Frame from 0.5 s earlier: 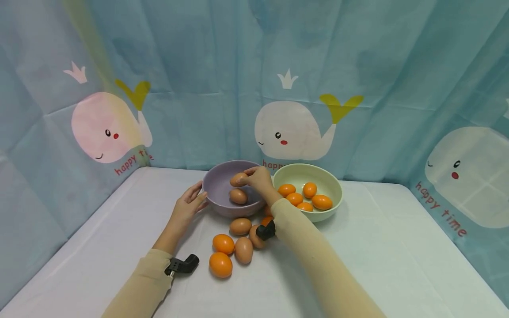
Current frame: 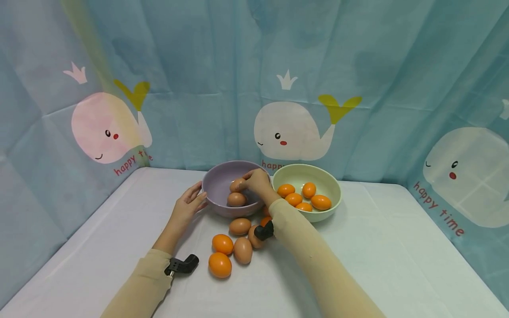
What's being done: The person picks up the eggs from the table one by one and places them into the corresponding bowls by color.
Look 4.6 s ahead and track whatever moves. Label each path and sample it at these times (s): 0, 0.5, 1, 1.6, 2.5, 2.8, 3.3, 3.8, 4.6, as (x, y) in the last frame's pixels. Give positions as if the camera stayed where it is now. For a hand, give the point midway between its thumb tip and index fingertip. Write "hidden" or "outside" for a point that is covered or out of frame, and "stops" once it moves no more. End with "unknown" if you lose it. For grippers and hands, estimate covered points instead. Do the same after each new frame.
right hand: (233, 184) (235, 188) (233, 184) (240, 193) (252, 219) (252, 226) (250, 230) (247, 240) (247, 234)

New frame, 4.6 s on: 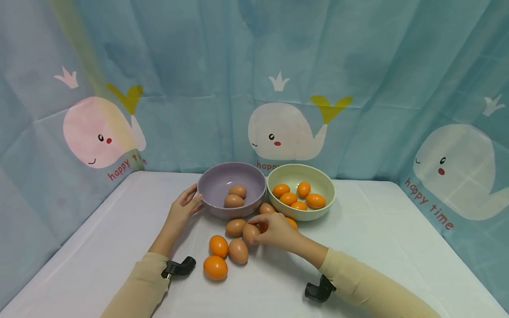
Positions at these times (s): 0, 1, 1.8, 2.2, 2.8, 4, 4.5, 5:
brown egg: (251, 234) (241, 196) (225, 185) (224, 186) (224, 192) (225, 198) (221, 193) (221, 193)
right hand: (243, 235) (234, 192) (218, 182) (217, 184) (215, 192) (216, 198) (218, 195) (229, 219)

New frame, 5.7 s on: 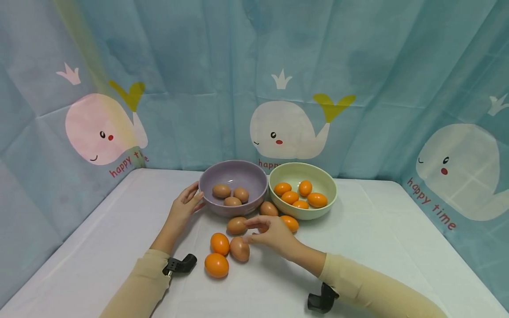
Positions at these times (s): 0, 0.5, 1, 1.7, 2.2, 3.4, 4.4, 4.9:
brown egg: (239, 249) (239, 249) (239, 249) (239, 249) (238, 241) (227, 194) (222, 188) (220, 190)
right hand: (238, 234) (238, 242) (235, 245) (232, 247) (232, 237) (220, 191) (214, 186) (211, 189)

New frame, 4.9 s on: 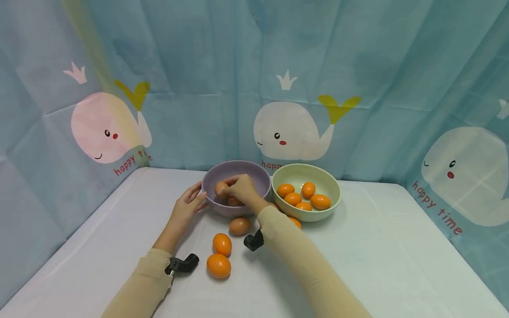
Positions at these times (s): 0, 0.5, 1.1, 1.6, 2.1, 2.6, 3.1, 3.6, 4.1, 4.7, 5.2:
orange egg: (222, 245) (222, 245) (222, 245) (222, 245) (222, 245) (222, 245) (222, 245) (221, 244) (224, 244) (236, 231) (263, 212)
right hand: (214, 189) (216, 193) (216, 186) (222, 208) (222, 225) (219, 237) (213, 241) (212, 244) (215, 242) (228, 230) (256, 209)

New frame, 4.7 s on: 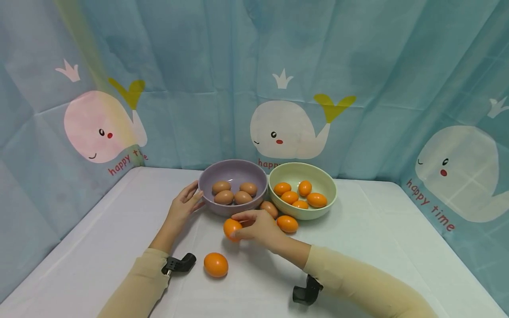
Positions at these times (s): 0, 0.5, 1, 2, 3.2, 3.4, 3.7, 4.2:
orange egg: (233, 230) (260, 210) (281, 192) (296, 184) (295, 189) stops
right hand: (225, 229) (253, 208) (276, 189) (292, 179) (292, 183) (288, 180) (274, 189) (251, 216)

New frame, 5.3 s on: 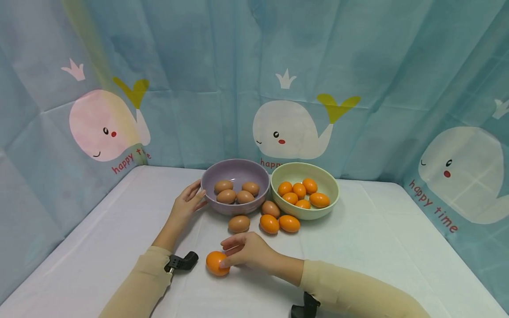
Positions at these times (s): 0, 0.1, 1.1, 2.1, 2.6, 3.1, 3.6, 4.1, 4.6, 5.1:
orange egg: (218, 263) (218, 263) (232, 251) (281, 211) (292, 198) (297, 184) (295, 175) (296, 173) (294, 177) (293, 181)
right hand: (215, 257) (213, 258) (225, 249) (276, 209) (288, 194) (292, 181) (293, 172) (293, 171) (290, 174) (289, 178)

